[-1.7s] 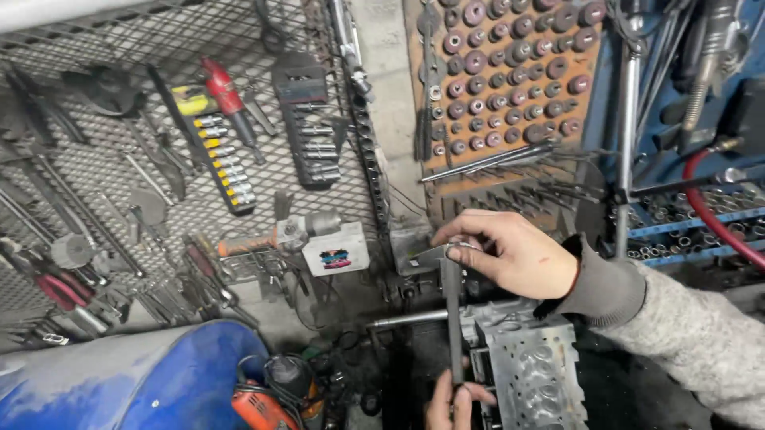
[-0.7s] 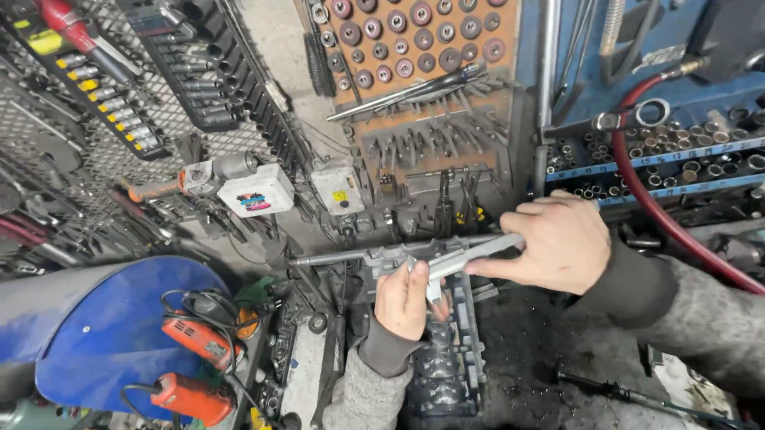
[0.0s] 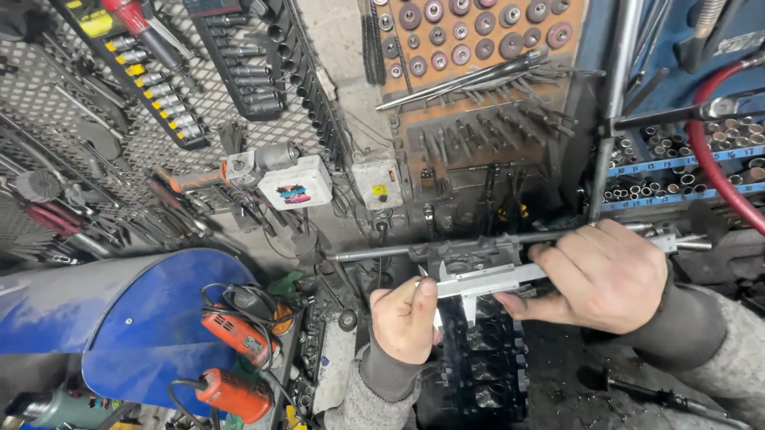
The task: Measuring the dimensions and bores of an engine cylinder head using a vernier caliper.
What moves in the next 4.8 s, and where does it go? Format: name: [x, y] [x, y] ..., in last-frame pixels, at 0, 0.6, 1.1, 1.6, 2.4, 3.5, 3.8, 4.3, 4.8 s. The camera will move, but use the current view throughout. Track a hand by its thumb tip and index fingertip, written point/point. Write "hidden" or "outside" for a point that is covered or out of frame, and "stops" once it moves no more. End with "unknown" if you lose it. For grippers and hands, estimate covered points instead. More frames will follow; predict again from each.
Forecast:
steel vernier caliper: [524, 274] [502, 282] [527, 282] [528, 283] [530, 294] [459, 310] [419, 345] outside outside
left hand: [430, 280]/[437, 311] [423, 288]/[427, 281] [445, 287]/[444, 282] [450, 291]/[446, 289] [455, 299]/[448, 300] [397, 320]/[389, 302] [360, 364]/[369, 362] outside outside
right hand: [504, 293]/[546, 256] [498, 293]/[504, 243] [518, 289]/[525, 237] [524, 290]/[529, 237] [534, 297]/[536, 246] [462, 315]/[455, 271] [440, 347]/[414, 305] outside outside

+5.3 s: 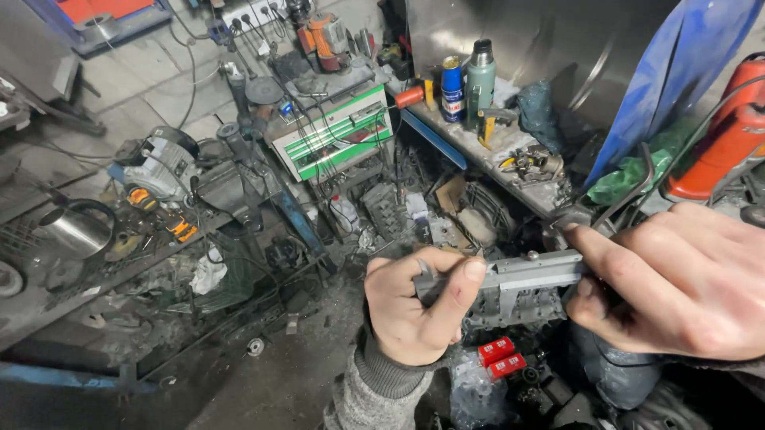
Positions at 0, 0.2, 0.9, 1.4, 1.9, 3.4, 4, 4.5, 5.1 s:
steel vernier caliper: [564, 268] [556, 266] [571, 267] [571, 268] [571, 273] [384, 238] [395, 165] [480, 179] [539, 138]
left hand: [478, 264]/[476, 276] [470, 265]/[468, 277] [480, 266]/[478, 276] [480, 267]/[476, 276] [480, 271]/[476, 280] [367, 235]/[363, 237] [380, 143]/[379, 146] [415, 108]/[422, 99] [456, 100]/[461, 84]
right hand: [588, 262]/[578, 223] [577, 261]/[571, 224] [565, 269]/[577, 218] [596, 266]/[576, 217] [596, 268]/[577, 225] [394, 265]/[392, 249] [410, 201]/[418, 202] [466, 205]/[461, 210] [530, 161]/[535, 164]

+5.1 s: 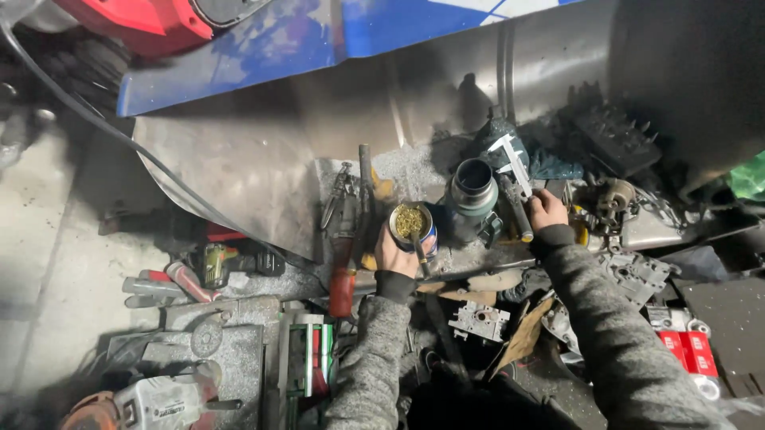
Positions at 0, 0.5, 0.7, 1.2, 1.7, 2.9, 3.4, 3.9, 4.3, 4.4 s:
blue mate cup with metal straw: [410, 225] [383, 241] [368, 267] [360, 287] [364, 289] [373, 291] [370, 289] [377, 293] [366, 299] [369, 307]
blue and white sugar can: [427, 244] [427, 244] [427, 244] [406, 241] [398, 240] [403, 233] [386, 233] [399, 220] [385, 227] [387, 234]
left hand: [431, 237]/[402, 214] [407, 255]/[376, 233] [394, 270]/[357, 247] [390, 292]/[350, 272] [392, 296]/[355, 274] [399, 295]/[363, 278] [401, 289]/[358, 271] [410, 295]/[371, 267] [402, 301]/[357, 266] [403, 308]/[361, 276]
right hand: [534, 197]/[533, 192] [464, 289]/[472, 258] [414, 272]/[448, 228] [402, 261]/[403, 214] [396, 264]/[409, 222] [396, 261]/[406, 212] [397, 247]/[391, 200] [407, 230]/[377, 242] [397, 243]/[372, 260] [399, 241]/[373, 257]

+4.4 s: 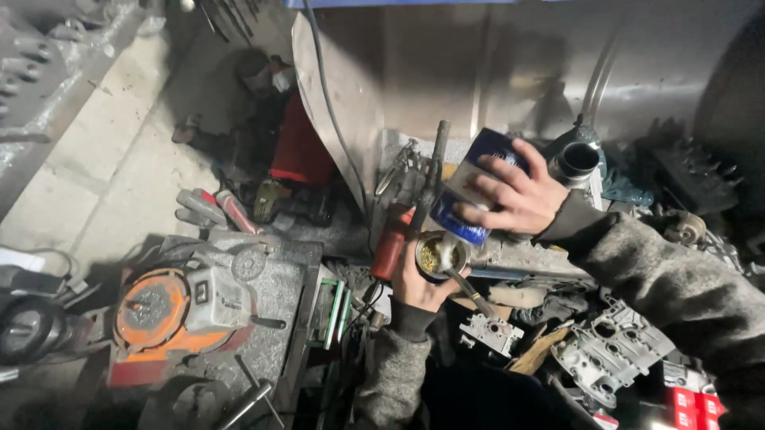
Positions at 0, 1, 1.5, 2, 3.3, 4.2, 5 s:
blue mate cup with metal straw: [441, 256] [397, 250] [431, 270] [500, 283] [580, 289] [577, 290] [569, 270]
blue and white sugar can: [480, 188] [469, 215] [464, 221] stops
green thermos flask: [571, 170] [571, 170] [571, 170] [571, 170] [710, 311] [682, 294] [679, 296]
left hand: [467, 270]/[428, 231] [417, 264]/[386, 233] [456, 281]/[412, 255] [523, 307]/[492, 259] [594, 326]/[581, 260] [581, 324]/[578, 259] [575, 304]/[569, 243]
right hand: [483, 201]/[460, 207] [455, 235]/[489, 193] [562, 234]/[594, 221] [563, 243]/[571, 238] [733, 341]/outside [709, 328]/[762, 326] [705, 331]/[762, 337]

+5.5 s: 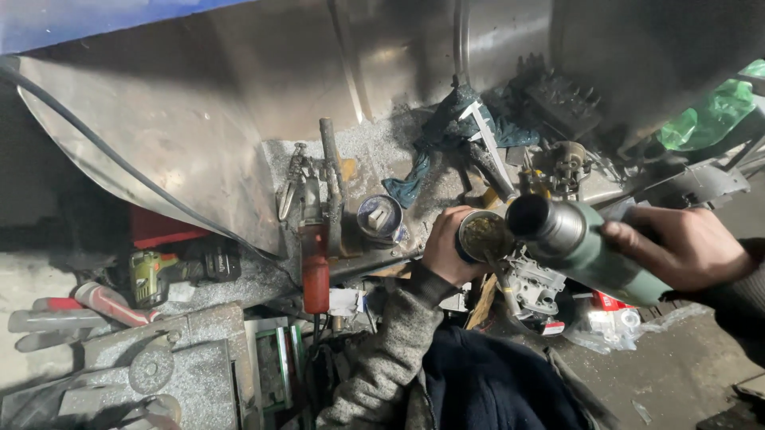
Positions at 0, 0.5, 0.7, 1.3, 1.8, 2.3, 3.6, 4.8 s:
blue mate cup with metal straw: [483, 238] [425, 246] [415, 250] [445, 245] [533, 265] [690, 307] [687, 271] [619, 264]
green thermos flask: [586, 247] [482, 175] [462, 175] stops
left hand: [501, 267]/[474, 212] [452, 269]/[414, 221] [440, 271]/[403, 224] [471, 270]/[436, 220] [560, 292]/[523, 236] [718, 350]/[677, 259] [729, 293]/[648, 214] [638, 314]/[619, 221]
right hand: [606, 235]/[623, 235] [519, 178]/[508, 186] [498, 183]/[490, 190] [541, 174]/[525, 166] [533, 309]/[530, 302] [571, 317]/[562, 310] [607, 233]/[602, 209] outside/[720, 196]

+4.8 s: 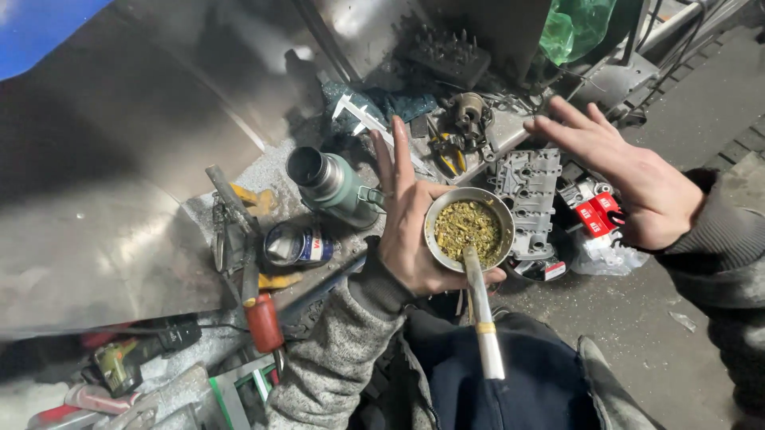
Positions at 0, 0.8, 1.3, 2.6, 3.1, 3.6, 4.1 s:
blue mate cup with metal straw: [469, 231] [495, 259] [560, 235] [586, 250] [572, 261] [633, 271] [740, 188]
left hand: [501, 277]/[456, 186] [435, 307]/[444, 186] [414, 270]/[430, 172] [430, 298]/[394, 211] [432, 287]/[378, 218] [456, 162]/[430, 132] [419, 134]/[385, 147]
right hand: [620, 235]/[552, 122] [504, 299]/[492, 215] [581, 283]/[540, 191] [657, 322]/[547, 201] [630, 341]/[535, 213] [696, 348]/[596, 203] outside/[686, 126]

